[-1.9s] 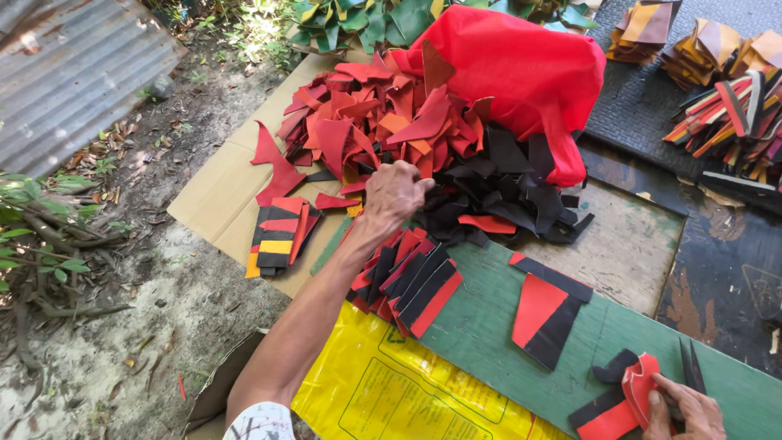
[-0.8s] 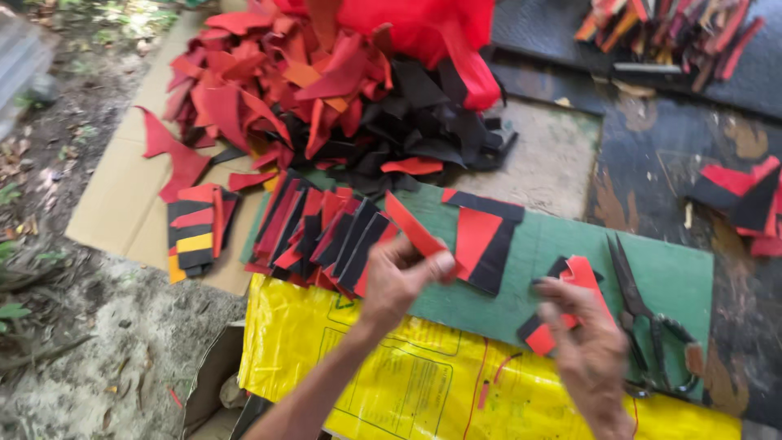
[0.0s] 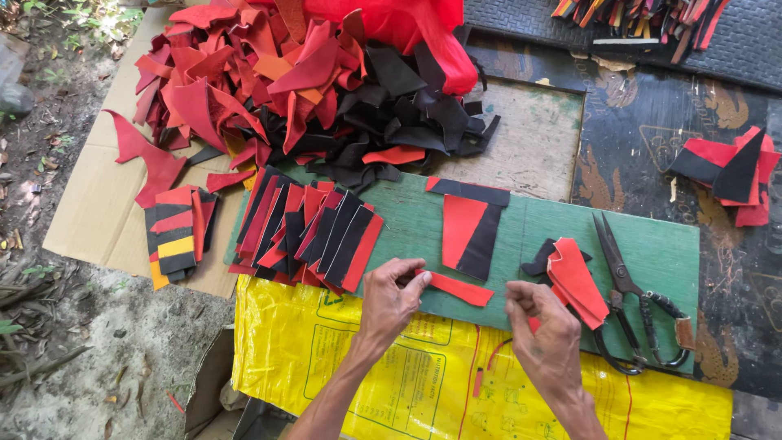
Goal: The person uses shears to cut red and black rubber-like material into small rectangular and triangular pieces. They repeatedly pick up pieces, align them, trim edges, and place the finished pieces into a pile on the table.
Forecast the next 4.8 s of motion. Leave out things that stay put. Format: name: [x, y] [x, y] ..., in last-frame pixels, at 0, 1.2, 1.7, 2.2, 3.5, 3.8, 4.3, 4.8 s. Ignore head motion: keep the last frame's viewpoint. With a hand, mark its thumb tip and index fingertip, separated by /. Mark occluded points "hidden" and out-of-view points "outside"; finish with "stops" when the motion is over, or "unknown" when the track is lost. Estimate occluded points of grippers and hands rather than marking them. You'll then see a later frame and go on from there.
black strip with red tip: [468, 191] [468, 191] [468, 191] [468, 191] [479, 195] [406, 91] [341, 61] [341, 61]
left hand: [429, 275]/[426, 263] [429, 263]/[423, 252] [427, 258]/[422, 252] [428, 263]/[420, 249] [455, 206]/[462, 200] [396, 119]/[405, 109] [390, 121]/[388, 105] [358, 82]/[359, 74]
right hand: [513, 304]/[513, 288] [487, 277]/[464, 263] [480, 281]/[464, 263] [480, 278]/[463, 264] [474, 268]/[462, 250] stops

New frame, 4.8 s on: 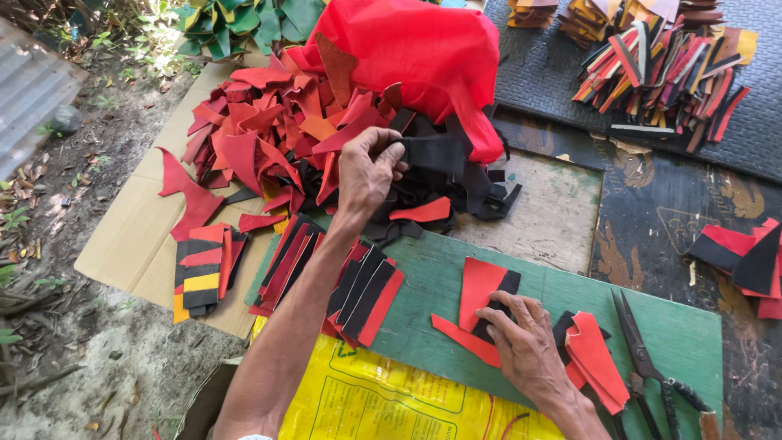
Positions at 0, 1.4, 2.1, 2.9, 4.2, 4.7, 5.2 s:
irregular black strip: [430, 155] [489, 254] [504, 246] [496, 252] stops
left hand: [400, 147]/[401, 140] [487, 261]/[486, 271] [468, 228]/[463, 227] [453, 236]/[451, 234] [456, 242]/[453, 235] stops
right hand: [492, 333]/[481, 314] [495, 271]/[504, 239] [540, 248]/[541, 249] [540, 264]/[544, 257] [521, 290]/[500, 262] [514, 288]/[494, 263] [504, 291]/[488, 265]

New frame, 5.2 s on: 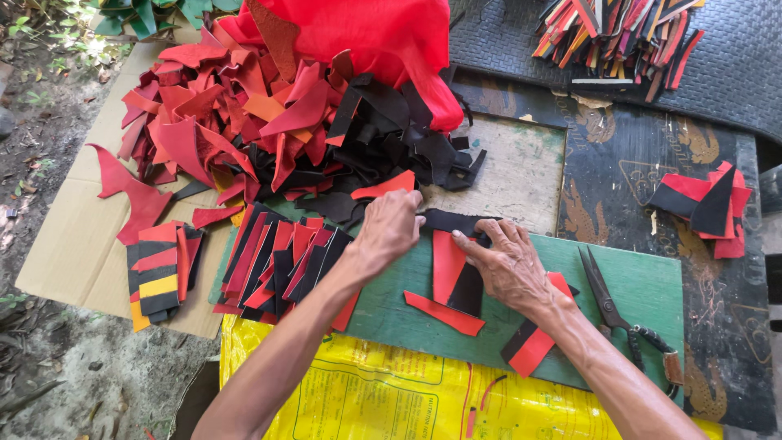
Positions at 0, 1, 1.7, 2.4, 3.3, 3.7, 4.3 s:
left hand: [423, 221]/[416, 209] [428, 313]/[424, 296] [411, 309]/[410, 280] [433, 223]/[433, 203] [442, 228]/[447, 209] stops
right hand: [473, 261]/[454, 237] [457, 297]/[456, 231] [451, 302]/[456, 232] [452, 292]/[455, 235] [454, 291]/[466, 246] [458, 287]/[488, 232] [458, 285]/[488, 233]

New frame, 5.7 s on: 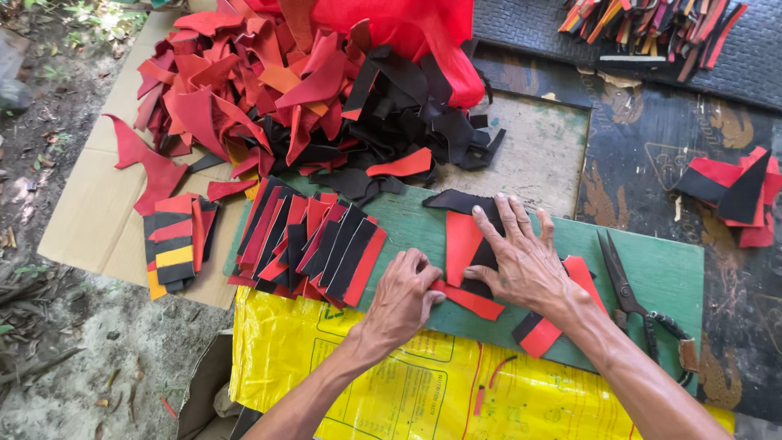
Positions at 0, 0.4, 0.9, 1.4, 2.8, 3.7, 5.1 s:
narrow red strip: [467, 299] [450, 294] [469, 339] [459, 310] [471, 295] [462, 299] [462, 299]
left hand: [440, 297]/[437, 278] [430, 307]/[433, 302] [472, 324]/[465, 296] [460, 307]/[450, 299] [437, 285]/[431, 273] [418, 285]/[418, 276] [377, 275]/[390, 261]
right hand: [466, 272]/[480, 209] [464, 270]/[478, 207] [465, 269]/[479, 206] [466, 267]/[480, 205] [465, 267]/[481, 203] [565, 302]/[572, 287] [624, 358]/[645, 334]

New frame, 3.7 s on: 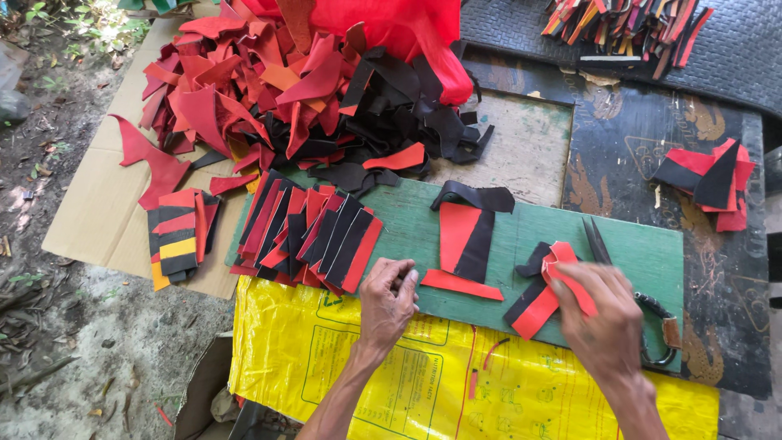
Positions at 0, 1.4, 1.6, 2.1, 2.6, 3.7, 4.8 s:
narrow red strip: [462, 285] [462, 285] [462, 285] [461, 285] [461, 310] [474, 308] [483, 325]
black shears: [606, 265] [606, 265] [606, 265] [615, 286] [612, 290] [497, 370] [494, 375]
left hand: [417, 273]/[416, 265] [377, 265]/[389, 251] [393, 273]/[396, 259] [436, 283]/[425, 263] [429, 312]/[431, 302] [474, 300]/[476, 270] [481, 308]/[478, 281]
right hand: [557, 284]/[564, 268] [616, 340]/[634, 316] [617, 340]/[639, 310] [618, 349]/[645, 312] [619, 354]/[645, 322] [474, 412]/[476, 394] [480, 395]/[476, 389]

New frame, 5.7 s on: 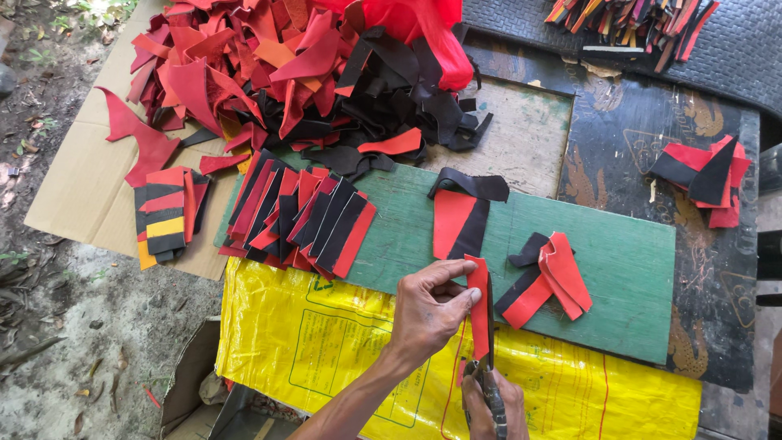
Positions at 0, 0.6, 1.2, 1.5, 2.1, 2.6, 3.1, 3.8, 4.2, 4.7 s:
narrow red strip: [479, 308] [478, 309] [487, 319] [495, 318] [449, 289] [461, 276] [462, 276] [457, 272] stops
black shears: [486, 361] [484, 359] [493, 356] [503, 358] [589, 299] [585, 300] [590, 295] stops
left hand: [476, 293]/[474, 265] [474, 293]/[473, 265] [486, 307]/[484, 278] [493, 305]/[495, 277] [422, 274]/[423, 269] [433, 264]/[426, 242] [427, 283]/[420, 239] [430, 277]/[424, 242] [427, 224]/[419, 203] [453, 186]/[458, 169]
right hand: [470, 381]/[467, 380] [464, 379]/[462, 380] [474, 368]/[470, 371] [479, 367]/[477, 377] [570, 333]/[624, 320] [581, 336]/[612, 319] [482, 296]/[489, 268] [467, 288]/[465, 264] [478, 274]/[479, 253] [473, 239]/[478, 197]

